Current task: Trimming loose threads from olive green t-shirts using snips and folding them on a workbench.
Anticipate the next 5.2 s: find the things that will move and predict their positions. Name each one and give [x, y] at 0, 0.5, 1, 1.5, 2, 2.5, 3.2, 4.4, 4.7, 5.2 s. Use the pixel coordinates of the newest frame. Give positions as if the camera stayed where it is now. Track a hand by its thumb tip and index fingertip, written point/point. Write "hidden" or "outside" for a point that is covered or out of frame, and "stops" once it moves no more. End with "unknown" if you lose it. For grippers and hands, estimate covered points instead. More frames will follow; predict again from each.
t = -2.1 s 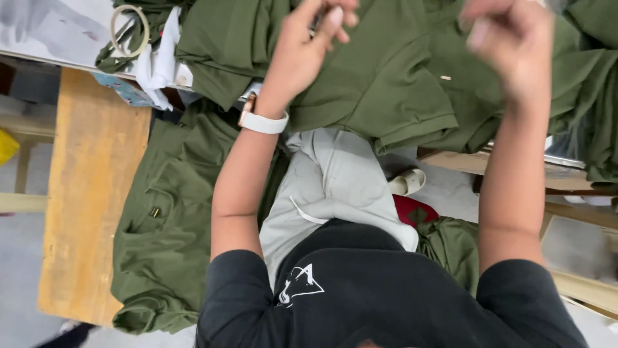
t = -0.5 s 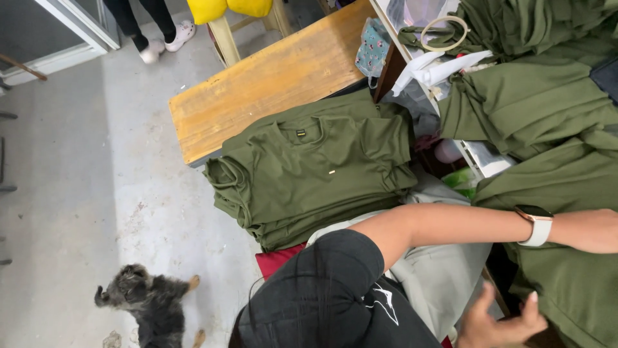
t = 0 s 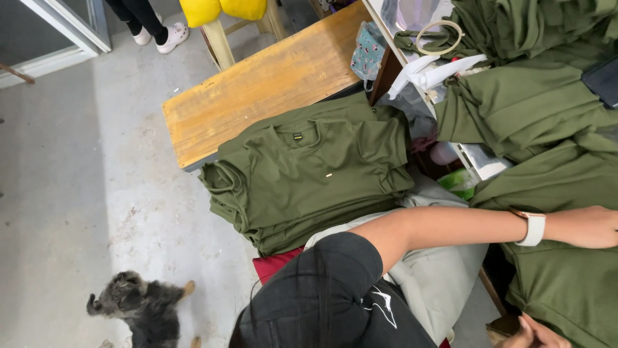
black thread snips: hidden hidden [559, 287] [529, 304] [541, 297] [547, 284] [543, 282] [514, 261] [515, 252] [518, 259]
olive green t-shirt: [565, 246] [565, 246] [569, 234] [605, 266] outside outside outside outside outside outside
left hand: outside/[614, 233] outside [558, 303]/[546, 292] [534, 317]/[529, 297] [539, 306]/[529, 282] [545, 292]/[531, 273] [553, 292]/[543, 284] [529, 272]/[529, 271] [530, 264]/[528, 268] [532, 273]/[529, 277]
right hand: [523, 313]/[555, 325] [539, 320]/[544, 330] [559, 326]/[556, 329] [535, 325]/[536, 321] [554, 333]/[539, 328] outside/[542, 341] [554, 327]/outside [538, 301]/[592, 308] [536, 304]/[541, 310] [578, 312]/[588, 301]

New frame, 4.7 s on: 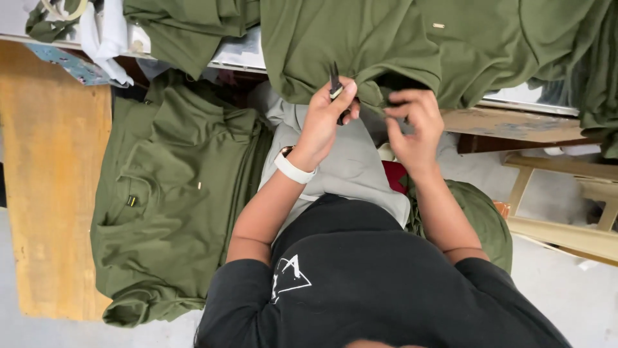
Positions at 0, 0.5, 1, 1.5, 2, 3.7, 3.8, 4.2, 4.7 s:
black thread snips: [336, 89] [341, 93] [321, 86] [322, 86] hidden hidden hidden [294, 48] [328, 120]
olive green t-shirt: [410, 50] [411, 49] [410, 50] [408, 51] [412, 42] [446, 21] [445, 23] [442, 30] [444, 43]
left hand: [351, 86]/[355, 87] [357, 92]/[361, 94] [336, 80]/[332, 84] [351, 98]/[343, 87] outside unknown
right hand: [382, 110]/[387, 111] [394, 96]/[392, 79] [466, 68]/[449, 86] [392, 92]/[412, 79] [522, 71]/[526, 75] outside [471, 23]/outside [402, 73]/[395, 74] [501, 57]/[479, 46]

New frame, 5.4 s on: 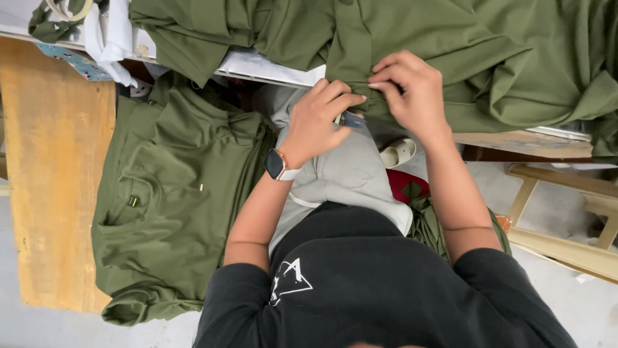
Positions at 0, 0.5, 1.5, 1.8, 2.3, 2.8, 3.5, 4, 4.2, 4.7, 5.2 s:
black thread snips: [348, 120] [354, 97] [310, 57] [331, 70] [333, 66] [344, 74] [357, 68] [329, 103] [311, 112] [305, 133] [303, 146]
left hand: [347, 117]/[361, 100] [359, 102]/[343, 102] [323, 68]/[316, 69] [344, 95]/[325, 74] [346, 98]/[325, 72] [347, 80]/[333, 80] [360, 76]/[342, 70] [332, 102]/[338, 98] [323, 104]/[319, 111] [328, 116]/[316, 130] [327, 124]/[313, 139]
right hand: [379, 75]/[374, 82] [377, 78]/[381, 76] [400, 74]/[391, 91] [354, 81]/[348, 72] [359, 61]/[355, 68] [376, 54]/[374, 64] [414, 57]/[420, 68] [374, 91]/[380, 79] [387, 84]/[388, 100] [394, 100]/[394, 114] [403, 104]/[399, 107]

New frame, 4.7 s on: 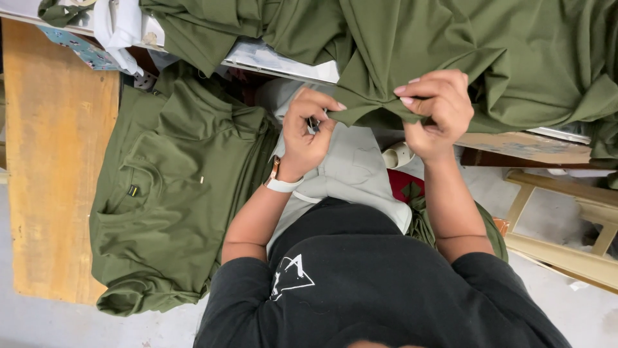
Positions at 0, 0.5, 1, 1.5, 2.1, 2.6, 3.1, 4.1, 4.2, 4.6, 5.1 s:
black thread snips: [314, 124] [311, 136] [359, 139] [350, 119] [373, 96] [378, 96] [345, 105] [342, 150] [344, 152] [377, 137] [206, 78]
olive green t-shirt: [464, 58] [466, 59] [470, 60] [472, 60] [470, 59] [471, 57] [469, 57] [468, 62] [469, 61] [473, 47] [468, 35]
left hand: [337, 108]/[325, 120] [336, 115]/[322, 130] [360, 114]/[378, 106] [342, 105]/[360, 103] [376, 97]/[366, 84] [381, 100]/[373, 83] [350, 95]/[355, 91] [348, 124]/[352, 121] [353, 122]/[354, 123] [365, 133]/[377, 120] [211, 83]/[200, 74]
right hand: [403, 94]/[402, 109] [412, 98]/[407, 102] [397, 77]/[407, 76] [388, 73]/[397, 72] [385, 72]/[393, 71] [384, 72]/[392, 71] [376, 103]/[385, 86] [407, 102]/[413, 114] [408, 100]/[415, 113] [460, 82]/[429, 82] [447, 180]/[440, 187]

